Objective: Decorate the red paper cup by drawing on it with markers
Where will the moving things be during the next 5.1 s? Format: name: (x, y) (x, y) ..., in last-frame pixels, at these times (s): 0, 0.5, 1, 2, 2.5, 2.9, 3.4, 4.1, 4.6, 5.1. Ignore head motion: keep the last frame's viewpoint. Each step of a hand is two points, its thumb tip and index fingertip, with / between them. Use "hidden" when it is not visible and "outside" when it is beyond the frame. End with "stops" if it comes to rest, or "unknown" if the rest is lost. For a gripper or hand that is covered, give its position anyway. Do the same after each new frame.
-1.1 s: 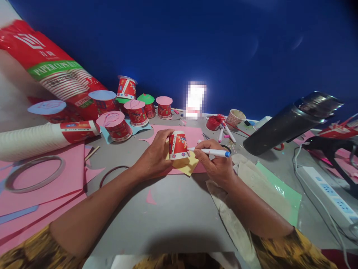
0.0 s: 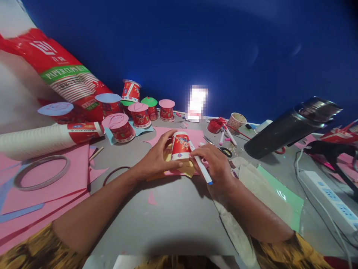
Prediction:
white marker with blue end: (200, 163) (213, 161) (208, 161) (212, 157) (212, 153) stops
right hand: (192, 158)/(190, 158) (197, 158)/(193, 161) (193, 159)/(190, 162) (198, 154)/(196, 159) (200, 152)/(199, 156) (199, 152)/(198, 156) stops

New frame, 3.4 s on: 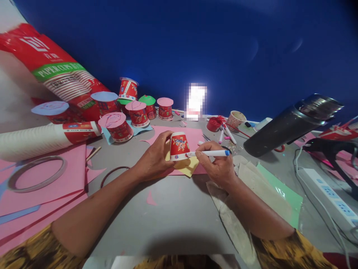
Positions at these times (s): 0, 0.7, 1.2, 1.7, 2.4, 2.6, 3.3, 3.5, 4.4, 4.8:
right hand: (197, 152)/(196, 156) (196, 152)/(196, 157) (196, 153)/(196, 157) (197, 153)/(197, 156) (197, 152)/(197, 157) (197, 152)/(197, 157) (198, 151)/(198, 156) (197, 151)/(197, 156) (201, 147)/(197, 147) (194, 152)/(196, 147)

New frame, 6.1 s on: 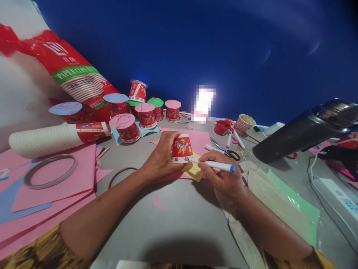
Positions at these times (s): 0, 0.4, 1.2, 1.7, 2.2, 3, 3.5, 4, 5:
white marker with blue end: (214, 164) (212, 164) (217, 162) (220, 159) (217, 160) (220, 158) stops
right hand: (201, 162)/(199, 166) (199, 162)/(197, 165) (202, 159)/(200, 161) (206, 156)/(205, 161) (203, 159)/(202, 163) (206, 155)/(205, 160) stops

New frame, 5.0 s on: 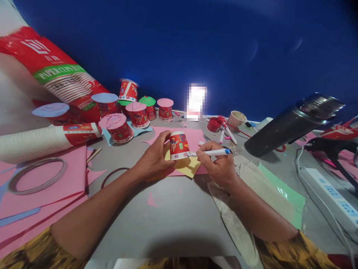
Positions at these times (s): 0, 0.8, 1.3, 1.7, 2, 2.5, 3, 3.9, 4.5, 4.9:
right hand: (198, 152)/(198, 157) (197, 152)/(198, 157) (197, 152)/(197, 157) (197, 152)/(198, 157) (199, 150)/(199, 155) (198, 150)/(199, 155) (199, 151)/(199, 156) (197, 152)/(197, 157) (195, 152)/(196, 145) (196, 153)/(195, 149)

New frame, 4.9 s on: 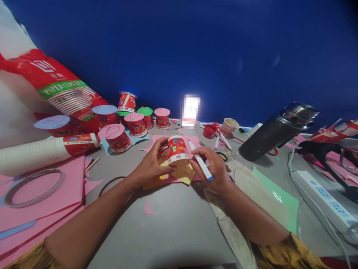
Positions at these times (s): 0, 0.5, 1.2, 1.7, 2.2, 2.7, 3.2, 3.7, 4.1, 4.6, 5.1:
red paper cup: (178, 151) (177, 156) (174, 149) (174, 152) (174, 148) (171, 153) (172, 155) (186, 156) (185, 158) (183, 164) (168, 137)
white marker with blue end: (200, 161) (198, 164) (212, 144) (210, 149) (208, 145) (216, 139) (213, 137) (211, 139) (204, 146) (198, 150) (196, 152)
left hand: (178, 167)/(173, 140) (179, 169)/(174, 143) (173, 162)/(167, 139) (176, 166)/(168, 141) (176, 156)/(166, 140) (159, 142)/(178, 149) (158, 145)/(182, 153) (193, 166)/(179, 144) (189, 167)/(178, 144) (181, 179)/(181, 149) (169, 141)/(156, 129)
right hand: (191, 160)/(190, 156) (189, 162)/(187, 159) (207, 137)/(206, 145) (203, 141)/(208, 152) (204, 143)/(205, 150) (213, 135)/(212, 143) (209, 136)/(204, 142) (201, 164)/(198, 138) (190, 176)/(191, 145) (186, 184)/(184, 147) (187, 171)/(186, 159)

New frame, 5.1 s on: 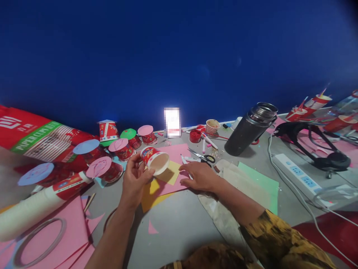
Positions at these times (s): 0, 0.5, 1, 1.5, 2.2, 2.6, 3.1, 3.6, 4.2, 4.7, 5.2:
red paper cup: (155, 161) (162, 160) (163, 162) (163, 162) (164, 163) (163, 162) (164, 163) (165, 164) (161, 164) (162, 166) (164, 167)
white marker with blue end: (185, 165) (188, 176) stops
white marker with red tip: (211, 142) (206, 137) (205, 138) (207, 127) (203, 127) (201, 128) (204, 127) (191, 142) (191, 153) (189, 158) (189, 160)
left hand: (157, 167)/(143, 154) (166, 166)/(152, 155) (168, 169)/(154, 157) (167, 168)/(153, 157) (171, 166)/(156, 156) (171, 164)/(157, 156) (171, 166)/(157, 156) (168, 176)/(155, 152) (164, 178)/(155, 154) (164, 179)/(157, 154) (165, 182)/(161, 156)
right hand: (181, 182)/(180, 170) (208, 142)/(207, 140) (205, 141)/(205, 136) (207, 132)/(202, 123) (200, 125)/(200, 129) (201, 124)/(201, 130) (203, 122)/(204, 126) (192, 135)/(192, 140) (183, 154)/(186, 156) (181, 159)/(183, 162) (179, 163)/(182, 166)

